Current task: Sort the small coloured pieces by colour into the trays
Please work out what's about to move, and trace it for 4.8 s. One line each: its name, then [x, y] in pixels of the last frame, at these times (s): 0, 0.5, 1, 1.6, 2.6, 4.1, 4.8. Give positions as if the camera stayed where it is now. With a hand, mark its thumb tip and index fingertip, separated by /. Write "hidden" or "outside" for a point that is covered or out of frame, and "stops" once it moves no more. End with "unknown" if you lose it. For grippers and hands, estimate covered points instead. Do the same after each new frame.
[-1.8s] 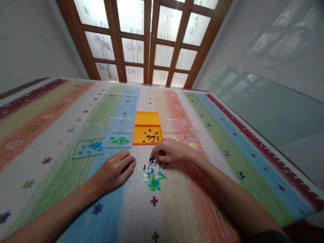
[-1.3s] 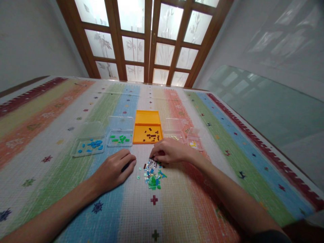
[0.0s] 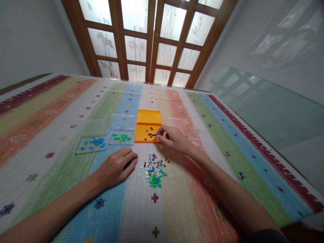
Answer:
small dark brown piece: hidden hidden hidden [154, 156] [158, 133] hidden hidden
right hand: [158, 136]/[157, 137] [158, 133]/[156, 134] [159, 136]/[157, 138] [158, 158]/[155, 158] [161, 131]/[158, 130] [161, 145]/[160, 144] [163, 137]/[160, 138]

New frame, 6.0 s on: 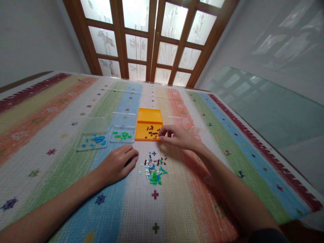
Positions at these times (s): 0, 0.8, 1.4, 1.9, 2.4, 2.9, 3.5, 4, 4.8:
small brown piece: [166, 158] [166, 158] [165, 159] [163, 154] [160, 137] hidden hidden hidden hidden
right hand: [161, 138]/[159, 139] [164, 132]/[159, 129] [170, 161]/[165, 161] [167, 154]/[164, 156] [163, 138]/[160, 138] [159, 152]/[155, 152] [147, 167]/[144, 167] [150, 166]/[147, 165] [150, 165]/[148, 167]

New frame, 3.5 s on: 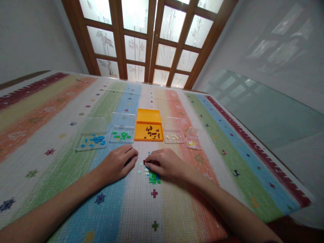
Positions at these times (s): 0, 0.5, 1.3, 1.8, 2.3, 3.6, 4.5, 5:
small cream piece: hidden hidden [147, 164] [150, 158] [150, 159] [170, 135] [169, 137] hidden
right hand: [146, 166]/[144, 166] [149, 165]/[147, 165] [149, 165]/[147, 166] [152, 161]/[150, 161] [153, 161]/[146, 162] [173, 137]/[169, 135] [175, 138]/[169, 136] [165, 171]/[157, 172]

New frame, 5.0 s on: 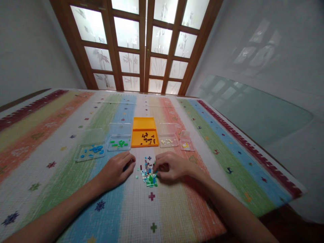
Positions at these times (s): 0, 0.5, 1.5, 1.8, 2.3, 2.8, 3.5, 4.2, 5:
small cream piece: hidden [151, 166] [167, 139] hidden hidden hidden hidden hidden hidden
small cream piece: hidden hidden hidden hidden [152, 175] [152, 175] [171, 138] hidden hidden
left hand: [134, 163]/[134, 166] [134, 163]/[134, 165] [134, 163]/[134, 165] [134, 163]/[135, 165] [134, 163]/[135, 165] [134, 164]/[135, 165] [134, 163]/[135, 165] [134, 164]/[135, 165] [138, 175]/[140, 176]
right hand: [161, 175]/[154, 176] [155, 170]/[150, 171] [169, 140]/[166, 140] [166, 143]/[163, 144] [157, 176]/[154, 181] [156, 176]/[155, 181] [172, 139]/[170, 140] [152, 168]/[148, 169] [151, 174]/[145, 176]

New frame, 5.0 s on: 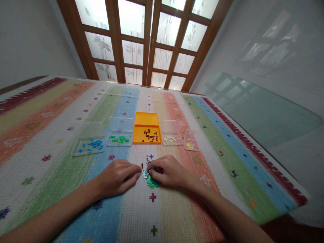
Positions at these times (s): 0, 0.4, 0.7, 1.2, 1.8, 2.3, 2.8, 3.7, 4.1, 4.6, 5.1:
small cream piece: hidden hidden [146, 171] [148, 167] [174, 137] [172, 140] hidden hidden hidden hidden hidden
small yellow piece: hidden hidden hidden hidden hidden hidden hidden hidden [148, 174] [152, 173] [189, 141]
right hand: [152, 173]/[146, 174] [151, 175]/[144, 174] [149, 176]/[145, 175] [150, 169]/[148, 170] [174, 137]/[175, 137] [175, 142]/[171, 140] [160, 169]/[156, 169] [151, 178]/[148, 178] [151, 176]/[148, 178] [154, 176]/[152, 178] [190, 141]/[189, 144]

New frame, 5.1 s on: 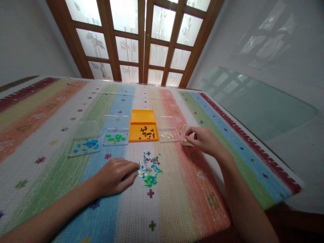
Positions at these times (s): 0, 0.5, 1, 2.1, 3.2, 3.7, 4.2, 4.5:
right hand: [186, 137]/[186, 140] [192, 139]/[188, 139] [160, 158]/[157, 158] [148, 164]/[145, 165] [166, 164]/[161, 166] [163, 173]/[160, 175] stops

